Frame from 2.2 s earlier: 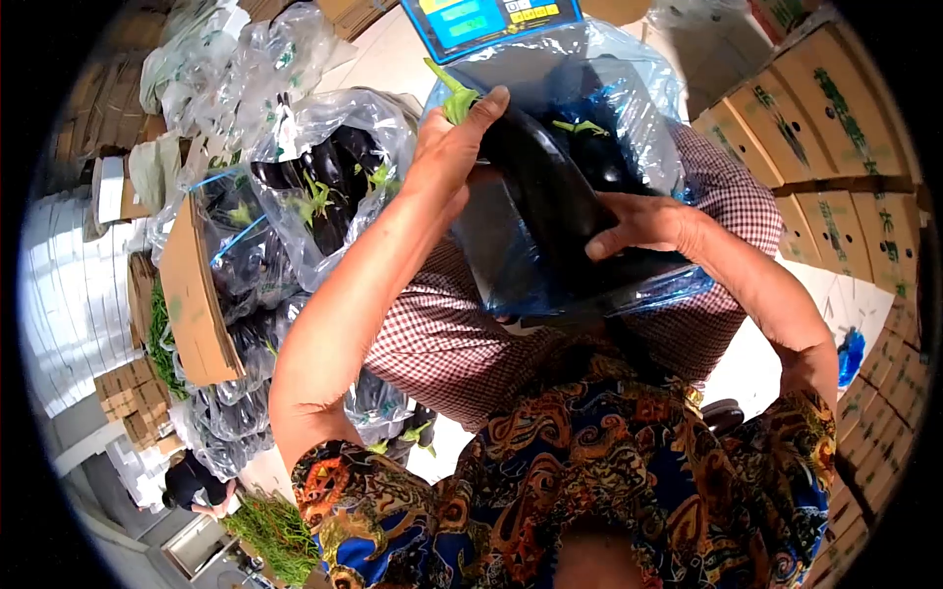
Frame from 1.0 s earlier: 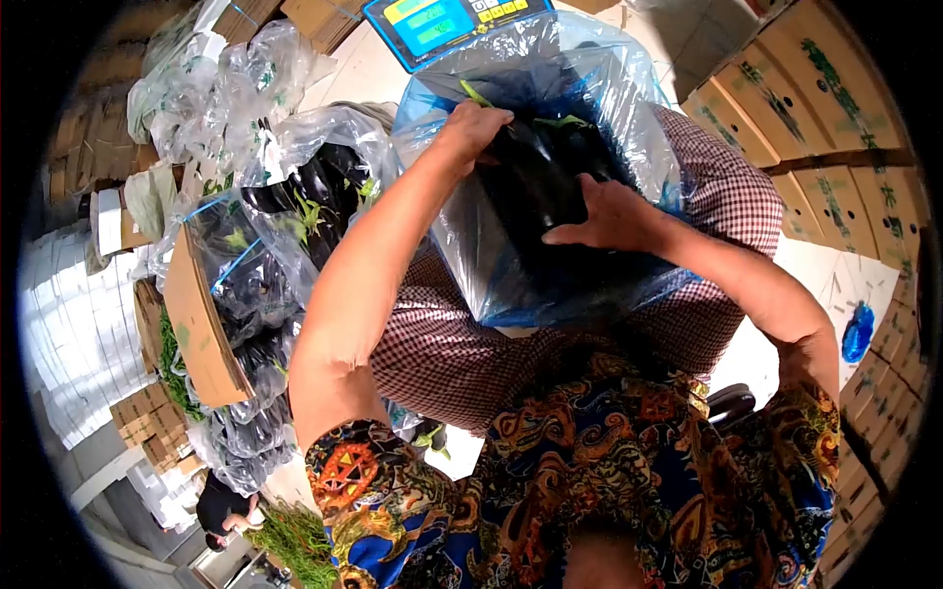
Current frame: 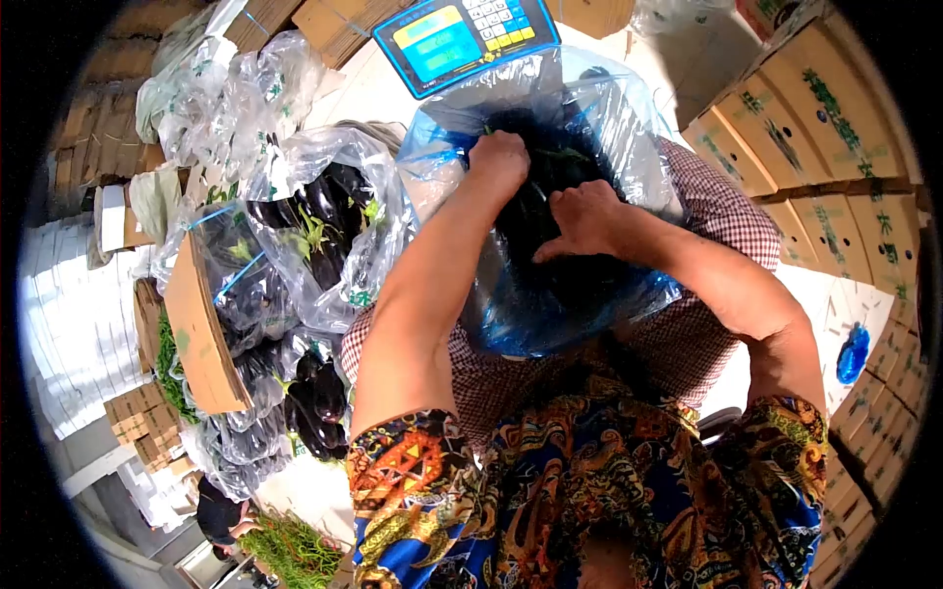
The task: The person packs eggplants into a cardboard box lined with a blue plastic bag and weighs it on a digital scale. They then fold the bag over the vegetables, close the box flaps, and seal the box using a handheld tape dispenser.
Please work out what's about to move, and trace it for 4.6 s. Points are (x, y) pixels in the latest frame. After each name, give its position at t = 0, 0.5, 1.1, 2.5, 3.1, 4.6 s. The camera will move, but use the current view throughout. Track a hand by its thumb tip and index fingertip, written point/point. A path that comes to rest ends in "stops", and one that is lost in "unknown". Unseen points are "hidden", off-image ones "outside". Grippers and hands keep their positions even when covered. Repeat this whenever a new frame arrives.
left hand: (518, 151)/(508, 158) (487, 181)/(477, 166) (415, 158)/(403, 155) (365, 237)/(372, 226) (387, 247)/(393, 234) (461, 192)/(472, 167)
right hand: (539, 260)/(574, 220) (624, 137)/(632, 142) (650, 106)/(654, 107) (573, 162)/(573, 148) (504, 195)/(530, 155) (491, 190)/(522, 143)

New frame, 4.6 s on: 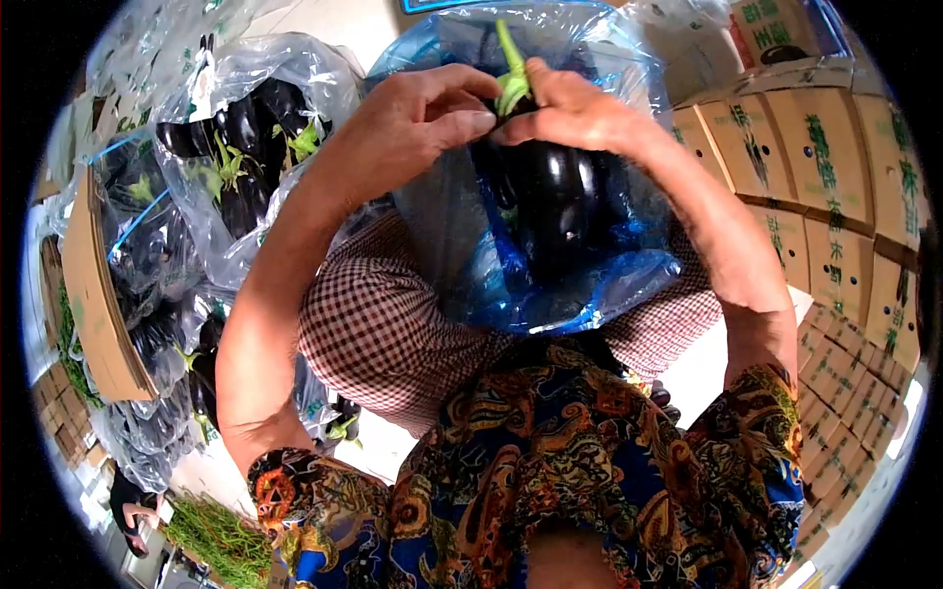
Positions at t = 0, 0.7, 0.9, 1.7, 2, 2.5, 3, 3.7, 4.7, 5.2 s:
large dark eggplant: (548, 184) (509, 194) (533, 199) (533, 199) (533, 199) (533, 199) (533, 199) (533, 199) (519, 211) (504, 191)
curved dark eggplant: (590, 182) (590, 182) (590, 182) (576, 175) (578, 180) (615, 129) (589, 134) (569, 156) (565, 164) (574, 160)
blue plastic bag: (530, 184) (530, 184) (530, 184) (528, 173) (532, 175) (521, 180) (530, 179) (529, 188) (513, 195) (516, 186)
left hand: (491, 121)/(497, 95) (517, 88)/(518, 69) (544, 89)/(548, 76) (584, 127)/(553, 115) (594, 128)/(572, 109) (514, 18)/outside (543, 34)/(541, 24) (573, 82)/(550, 87) (499, 207)/(539, 172) (547, 167)/(572, 123)
right hand: (502, 129)/(536, 87) (464, 124)/(469, 100) (541, 106)/(538, 83) (604, 133)/(615, 86) (611, 154)/(613, 89) (621, 144)/(619, 92) (620, 133)/(629, 95) (614, 138)/(627, 78) (595, 168)/(572, 113) (585, 92)/(577, 76)

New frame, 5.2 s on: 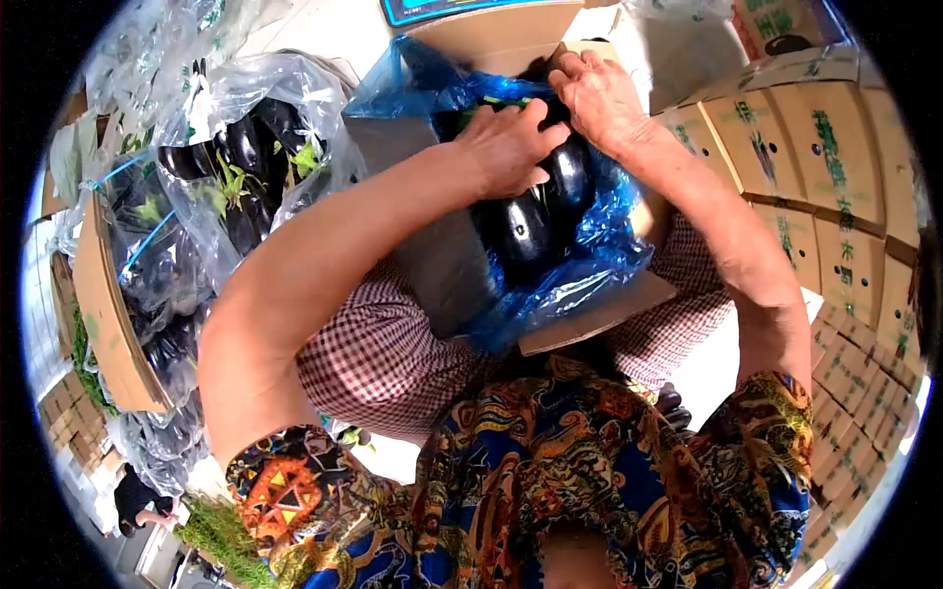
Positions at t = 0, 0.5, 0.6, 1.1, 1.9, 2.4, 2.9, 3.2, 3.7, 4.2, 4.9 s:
curved dark eggplant: (567, 169) (571, 181) (568, 185) (534, 144) stops
reddish-purple eggplant: hidden hidden hidden (291, 369) (335, 331) (335, 362) (232, 363) (313, 362) (345, 368) hidden hidden
small long-stemmed eggplant: hidden hidden hidden (364, 403) (364, 403) (364, 403) (364, 403) (364, 403) (364, 403) (345, 389) (550, 122)
blue plastic bag: (508, 199) (518, 182) (518, 182) (483, 178) stops
left hand: (540, 177)/(563, 131) (558, 182)/(577, 135) (553, 182)/(573, 134) (289, 277)/(286, 242) (360, 353)/(338, 354) (329, 381)/(347, 368) (235, 438)/(260, 371) (328, 387)/(313, 371) (377, 379)/(359, 380) (343, 394)/(322, 377) (528, 133)/(556, 116)
right hand: (575, 97)/(567, 81) (662, 49)/(668, 45) (675, 51)/(682, 43) (519, 223)/(528, 182) (500, 239)/(498, 179) (507, 238)/(514, 166) (531, 232)/(524, 183) (514, 246)/(514, 192) (516, 246)/(516, 191) (527, 239)/(535, 198) (540, 266)/(548, 223)

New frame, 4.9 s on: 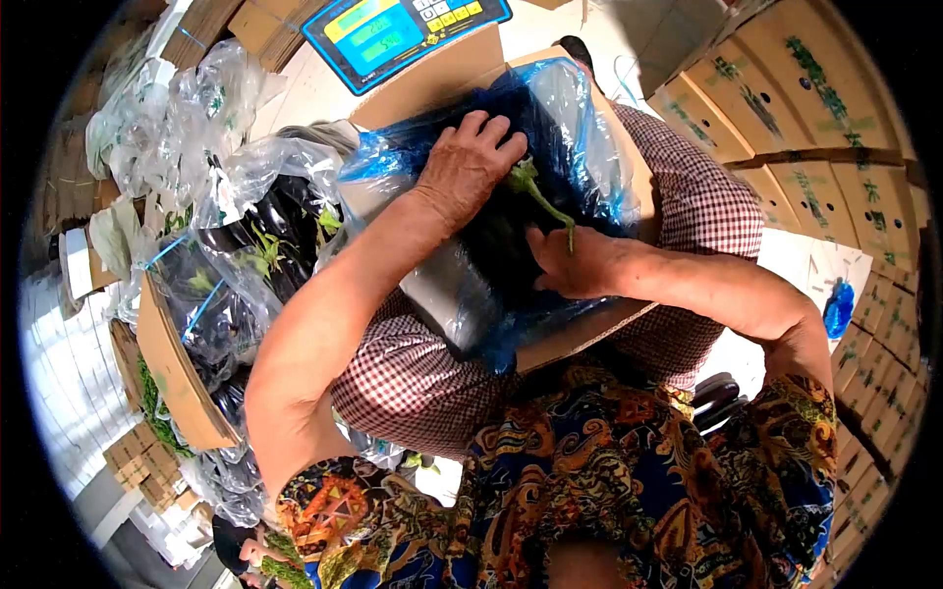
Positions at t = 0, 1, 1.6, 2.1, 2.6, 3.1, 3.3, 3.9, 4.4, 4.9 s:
curved dark eggplant: (513, 168) (513, 168) (513, 168) (513, 168) (513, 168) (513, 168) (513, 168) (513, 168) (544, 203) (545, 211)
small long-stemmed eggplant: (504, 150) (473, 144) (478, 138) (487, 154) (485, 158) (486, 155) (468, 147) (420, 134) (394, 145) (454, 149)
blue plastic bag: (501, 214) (494, 200) (467, 214) stops
left hand: (496, 162)/(519, 139) (526, 212)/(527, 193) (519, 209)/(518, 171) (496, 231)/(498, 197) (482, 190)/(471, 139) (475, 141)/(461, 105) (470, 126)/(452, 108) (448, 123)/(404, 83) (415, 145)/(367, 101) (465, 133)/(424, 97)
right hand: (538, 285)/(542, 241) (505, 41)/(501, 30) (546, 150)/(542, 143) (537, 156)/(517, 133) (513, 147)/(484, 118) (491, 141)/(485, 112) (486, 167)/(483, 101) (498, 139)/(494, 134) (500, 160)/(510, 139) (532, 177)/(542, 138)

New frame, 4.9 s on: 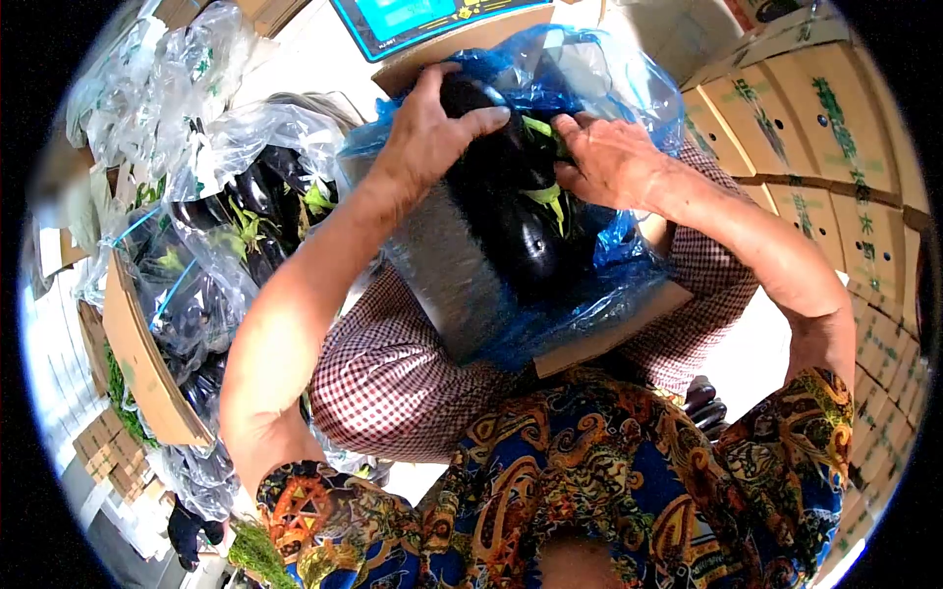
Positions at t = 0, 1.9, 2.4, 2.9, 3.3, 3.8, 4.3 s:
curved dark eggplant: (575, 209) hidden (540, 191) (540, 191) (540, 191) (540, 191) hidden
blue plastic bag: (523, 206) (523, 206) (496, 226) (494, 220) (491, 218) (476, 226) (528, 231)
left hand: (504, 117)/(455, 72) (492, 141)/(498, 120) (456, 138)/(457, 116) (408, 131)/(402, 119) (479, 193)/(469, 176) (357, 143)/(357, 146) (535, 300)/(542, 274)
right hand: (562, 173)/(572, 133) (507, 145)/(509, 130) (515, 134)/(516, 130) (545, 81)/(531, 63) (630, 243)/(623, 234) (620, 198)/(615, 168) (628, 236)/(630, 228)

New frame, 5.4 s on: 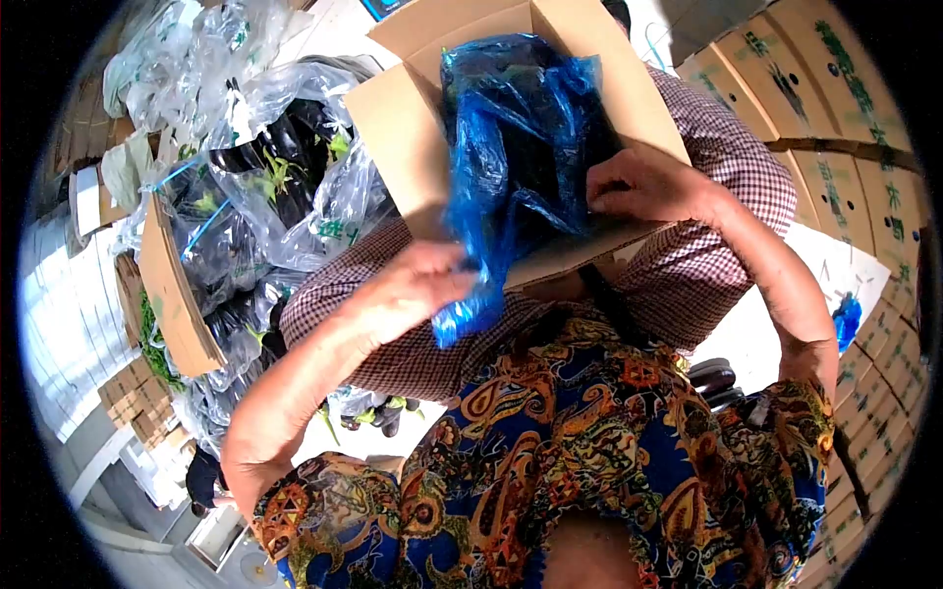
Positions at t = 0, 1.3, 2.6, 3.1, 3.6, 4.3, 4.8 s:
blue plastic bag: (513, 155) (536, 124) (536, 117) (507, 110) (517, 123) (521, 113) (510, 124)
open cardboard box: (516, 144) (516, 144) (516, 144) (516, 144) (516, 144) (516, 144) (503, 128)
left hand: (472, 284)/(491, 265) (524, 140)/(525, 132) (526, 168)/(527, 155) (605, 185)/(602, 153) (480, 125)/(512, 100) (489, 139)/(517, 117) (400, 27)/(410, 3)
right hand: (598, 212)/(602, 207) (550, 75)/(538, 78) (624, 132)/(605, 119) (549, 125)/(540, 109) (550, 163)/(529, 144) (558, 162)/(553, 155) (577, 278)/(560, 232)

